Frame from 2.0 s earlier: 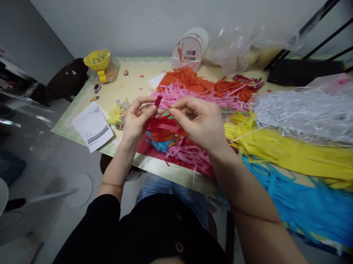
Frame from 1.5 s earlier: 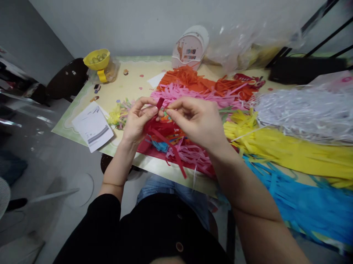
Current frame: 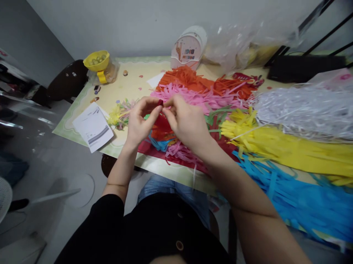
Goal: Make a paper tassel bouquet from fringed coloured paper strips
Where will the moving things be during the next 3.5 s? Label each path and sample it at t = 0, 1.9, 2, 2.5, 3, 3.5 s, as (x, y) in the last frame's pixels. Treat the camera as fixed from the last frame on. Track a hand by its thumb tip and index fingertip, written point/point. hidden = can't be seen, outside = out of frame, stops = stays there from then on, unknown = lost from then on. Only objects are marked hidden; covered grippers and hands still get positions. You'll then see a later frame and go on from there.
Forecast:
dark red paper tassel: (161, 120) (164, 126) stops
pink paper tassel: hidden hidden hidden (128, 102) (152, 111) (156, 106)
thin red needle: hidden (175, 103) (172, 107) (170, 107) (161, 102) (165, 101)
right hand: (164, 110)/(162, 109) (172, 104)/(175, 105) (172, 108)/(172, 109) (169, 108)/(168, 112) (161, 101)/(163, 107) (163, 100)/(167, 110)

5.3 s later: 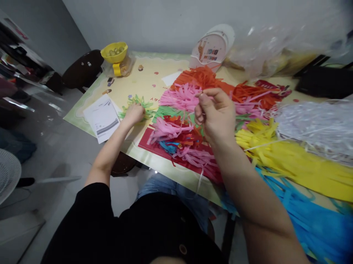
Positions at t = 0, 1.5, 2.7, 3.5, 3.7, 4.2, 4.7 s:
yellow paper tassel: hidden (170, 102) (176, 104) (167, 120) stops
green paper tassel: (129, 110) (129, 110) (129, 110) (132, 109) (132, 109) (122, 84) (165, 114)
thin red needle: (199, 94) (181, 101) (181, 104) (198, 96) (195, 97) (187, 97) (186, 76)
right hand: (199, 94)/(198, 98) (182, 104)/(180, 107) (178, 104)/(183, 102) (197, 96)/(197, 101) (194, 97)/(195, 102) (184, 97)/(187, 102) (174, 81)/(184, 87)

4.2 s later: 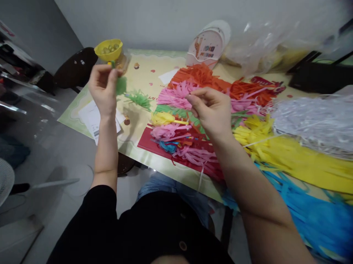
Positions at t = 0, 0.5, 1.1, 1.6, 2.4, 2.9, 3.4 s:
green paper tassel: (119, 83) (163, 114) (145, 122) (155, 111) (161, 111) (161, 105) (167, 105)
thin red needle: (188, 96) (187, 74) (172, 63) (170, 93) (172, 97) (172, 99) hidden
left hand: (116, 75)/(112, 73) (177, 105)/(172, 106) (156, 121)/(151, 121) (156, 91)/(161, 90) (165, 93)/(167, 92) (168, 96)/(167, 97) (178, 98)/(169, 101)
right hand: (186, 96)/(188, 101) (175, 79)/(185, 85) (162, 72)/(171, 78) (167, 98)/(169, 104) (172, 103)/(172, 106) (170, 103)/(175, 109) (174, 99)/(172, 93)

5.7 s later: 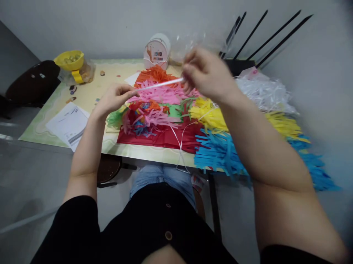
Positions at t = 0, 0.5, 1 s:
multicoloured paper tassel bunch: (142, 117) (142, 117) (132, 115)
green paper tassel: (115, 118) (115, 118) (105, 121)
white ribbon: (160, 85) (187, 77) (174, 137)
left hand: (137, 94)/(137, 100) (125, 93)/(126, 99) (115, 83)/(115, 90)

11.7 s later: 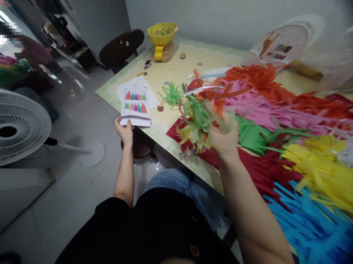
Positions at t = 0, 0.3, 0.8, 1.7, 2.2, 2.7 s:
multicoloured paper tassel bunch: (203, 116) (199, 118) (169, 129) (171, 126) (172, 123) (167, 123)
green paper tassel: (199, 114) (194, 118) (164, 135) (161, 132) (162, 127) hidden
white ribbon: (200, 89) (185, 94) hidden hidden hidden hidden
printed tassel garland packet: (136, 104) (145, 106) (149, 104) (151, 109) (150, 109) (150, 113)
left hand: (127, 121)/(122, 115) (141, 122)/(144, 111) (153, 112)/(152, 112) (140, 96)/(136, 96) (140, 99)/(137, 97) (140, 101)/(136, 98)
right hand: (204, 121)/(207, 124) (202, 124)/(205, 125) (173, 129)/(164, 121) (167, 125)/(162, 119) (164, 117)/(158, 114) (166, 125)/(160, 122)

